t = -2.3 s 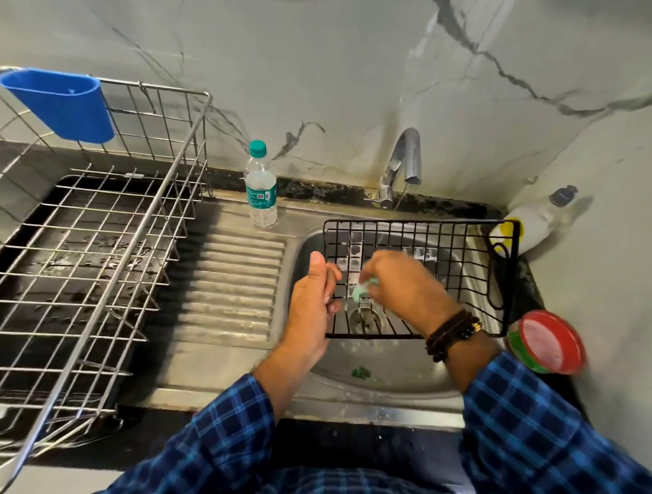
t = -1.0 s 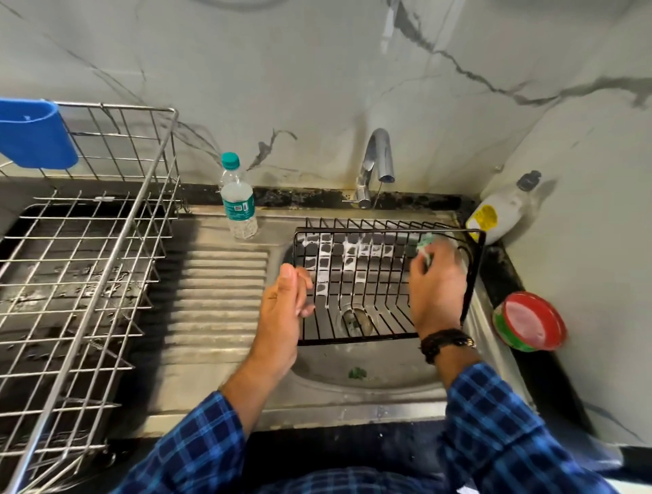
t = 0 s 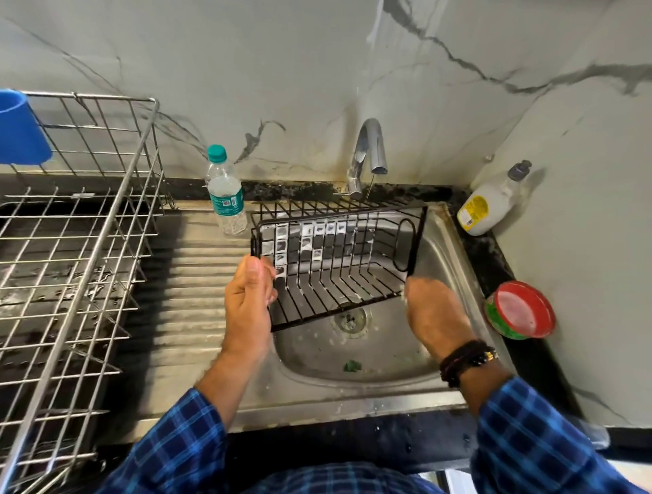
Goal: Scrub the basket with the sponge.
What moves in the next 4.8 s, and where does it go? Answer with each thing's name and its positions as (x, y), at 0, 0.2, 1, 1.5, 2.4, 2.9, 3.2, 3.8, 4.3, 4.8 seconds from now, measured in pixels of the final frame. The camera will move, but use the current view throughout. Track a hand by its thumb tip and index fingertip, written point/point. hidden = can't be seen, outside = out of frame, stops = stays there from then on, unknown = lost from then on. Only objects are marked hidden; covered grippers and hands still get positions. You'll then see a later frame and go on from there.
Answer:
black wire basket: (336, 260) (344, 256) (377, 257) (375, 257) (359, 265) (383, 260) (359, 266) (394, 271) (374, 269) (377, 262)
small green sponge: (380, 262) (373, 267) hidden hidden (390, 223) (314, 222) (362, 221) (322, 217) (393, 219) (360, 226)
left hand: (255, 256)/(272, 286) (258, 246)/(273, 283) (292, 239)/(309, 282) (286, 243)/(306, 273) (279, 255)/(307, 277) (297, 246)/(328, 265) (277, 255)/(307, 282) (307, 250)/(341, 282) (283, 253)/(299, 298) (285, 246)/(299, 291)
right hand: (418, 295)/(409, 293) (389, 279)/(379, 273) (350, 280)/(346, 285) (398, 255)/(400, 258) (389, 221)/(392, 221) (319, 223)/(323, 221) (378, 226)/(377, 219) (313, 233)/(316, 227) (398, 223)/(411, 212) (355, 235)/(361, 227)

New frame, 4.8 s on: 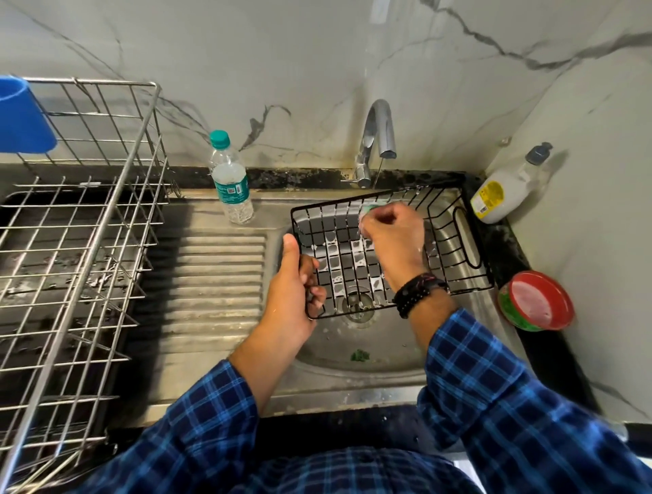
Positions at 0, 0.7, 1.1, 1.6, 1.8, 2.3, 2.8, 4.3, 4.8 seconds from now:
black wire basket: (385, 251) (369, 256) (363, 248) (372, 246) (369, 244) (381, 257) (380, 266) (376, 298) (391, 277)
small green sponge: (368, 213) (403, 228) hidden hidden hidden (438, 286) (423, 319) (331, 247) hidden
left hand: (289, 234)/(304, 280) (289, 221)/(308, 248) (291, 204)/(313, 217) (301, 214)/(321, 244) (290, 211)/(304, 248) (296, 208)/(301, 255) (321, 186)/(338, 223) (346, 262)/(342, 277) (333, 253)/(336, 255)
right hand: (363, 223)/(369, 214) (423, 225)/(417, 224) (416, 244)/(413, 247) (427, 252)/(417, 246) (426, 273)/(415, 274) (435, 263)/(431, 268) (423, 305)/(422, 311) (340, 263)/(333, 251) (342, 287)/(338, 291)

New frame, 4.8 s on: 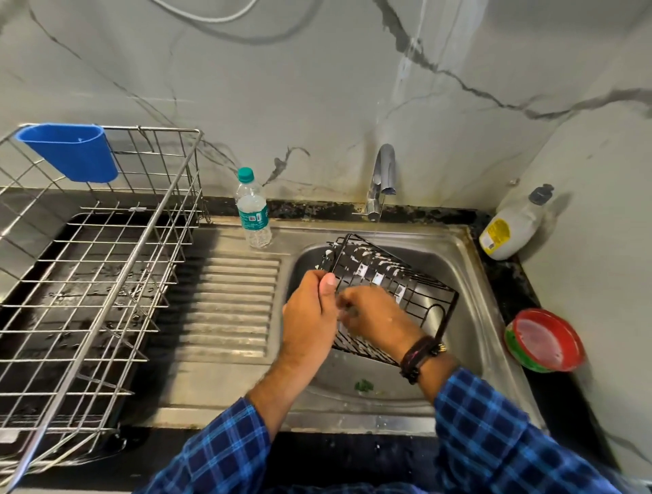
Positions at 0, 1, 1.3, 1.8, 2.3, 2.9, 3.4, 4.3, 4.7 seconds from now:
black wire basket: (383, 300) (368, 281) (361, 270) (344, 277) (331, 268) (358, 267) (366, 271) (379, 272) (362, 280)
small green sponge: hidden hidden hidden (373, 324) (373, 302) hidden hidden (391, 302) (513, 298)
left hand: (330, 275)/(335, 278) (312, 259)/(321, 266) (305, 238)/(311, 248) (290, 251)/(298, 261) (271, 250)/(282, 262) (289, 261)/(303, 273) (289, 261)/(305, 275) (305, 256)/(318, 268) (291, 268)/(308, 281)
right hand: (341, 309)/(337, 312) (390, 318)/(383, 316) (405, 288)/(394, 271) (376, 320)/(373, 323) (385, 297)/(377, 300) (323, 306)/(308, 307) (353, 294)/(343, 298) (391, 300)/(389, 306) (530, 302)/(526, 293)

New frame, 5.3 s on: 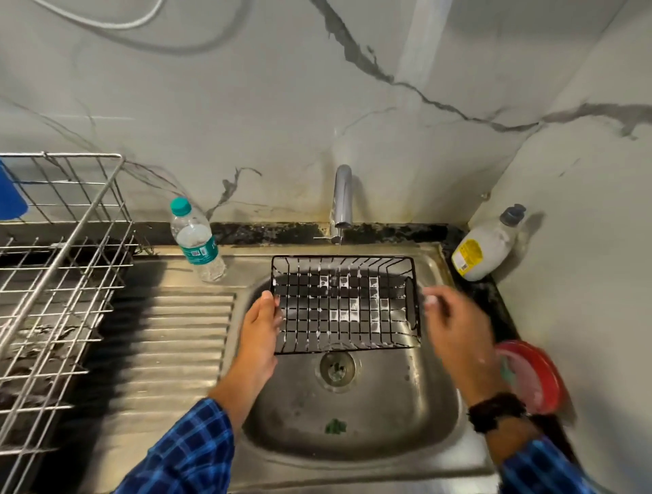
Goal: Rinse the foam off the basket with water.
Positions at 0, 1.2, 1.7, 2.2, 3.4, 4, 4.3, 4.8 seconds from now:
black wire basket: (345, 304) (350, 304) (351, 305) (352, 307) (382, 311) (378, 322) (376, 308) (348, 306)
left hand: (266, 292)/(285, 299) (282, 278)/(294, 284) (284, 283)/(296, 298) (281, 288)/(296, 291) (311, 276)/(327, 286) (322, 295)/(311, 279) (330, 308)/(342, 296) (304, 270)/(318, 253)
right hand: (430, 298)/(422, 291) (344, 273)/(351, 288) (331, 271)/(349, 275) (356, 282)/(357, 289) (381, 276)/(392, 273) (377, 286)/(384, 294) (382, 275)/(388, 277) (367, 299)/(370, 274)

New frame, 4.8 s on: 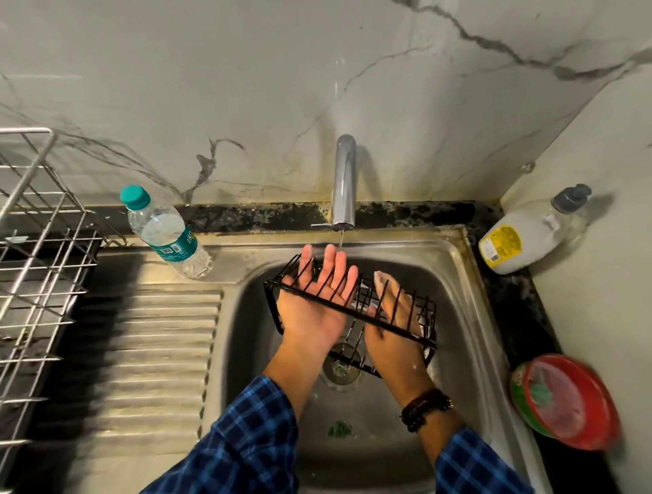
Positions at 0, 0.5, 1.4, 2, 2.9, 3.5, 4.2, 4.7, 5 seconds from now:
black wire basket: (352, 314) (354, 303) (339, 314) (313, 299) (312, 274) (311, 291) (305, 273) (307, 266) (285, 270)
left hand: (298, 269)/(315, 248) (284, 275)/(319, 256) (301, 292)/(296, 287) (281, 308)/(303, 306) (317, 289)/(295, 301) (266, 291)/(289, 285) (286, 272)/(313, 275) (307, 283)/(341, 296) (267, 282)/(302, 294)
right hand: (375, 305)/(380, 274) (370, 296)/(379, 265) (410, 278)/(401, 291) (378, 290)/(369, 267) (377, 294)/(364, 269) (378, 300)/(367, 258) (338, 255)/(335, 232) (329, 263)/(353, 226) (320, 279)/(322, 238)

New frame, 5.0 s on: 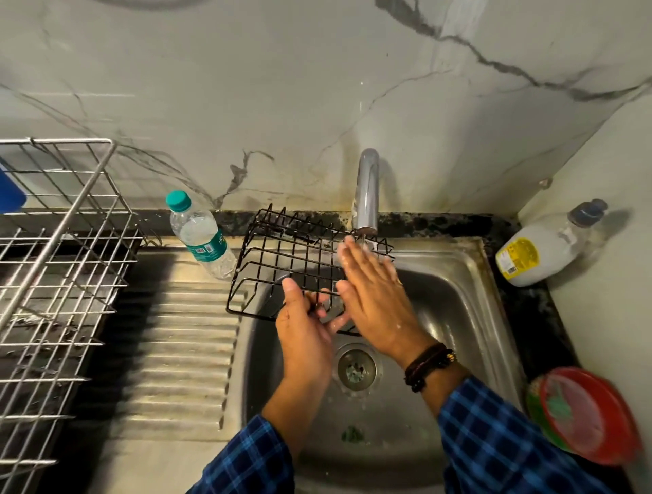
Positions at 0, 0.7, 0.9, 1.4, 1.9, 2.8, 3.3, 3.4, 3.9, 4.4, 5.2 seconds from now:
black wire basket: (310, 270) (279, 271) (287, 276) (289, 259) (285, 253) (297, 259) (328, 265) (344, 266) (369, 288) (352, 275) (333, 248)
left hand: (293, 280)/(325, 294) (297, 289)/(305, 302) (304, 292)/(311, 309) (311, 284)/(320, 294) (295, 271)/(306, 280) (320, 276)/(324, 293) (329, 272)/(337, 278) (341, 275)/(340, 270) (368, 315)/(367, 296) (344, 260)/(326, 245) (331, 242)/(311, 246)
right hand: (341, 281)/(344, 243) (333, 279)/(340, 245) (345, 277)/(341, 249) (329, 303)/(336, 262) (322, 312)/(313, 275) (359, 294)/(357, 246) (374, 282)/(351, 241) (383, 285)/(361, 240) (410, 298)/(375, 255) (400, 286)/(361, 253) (377, 303)/(356, 253)

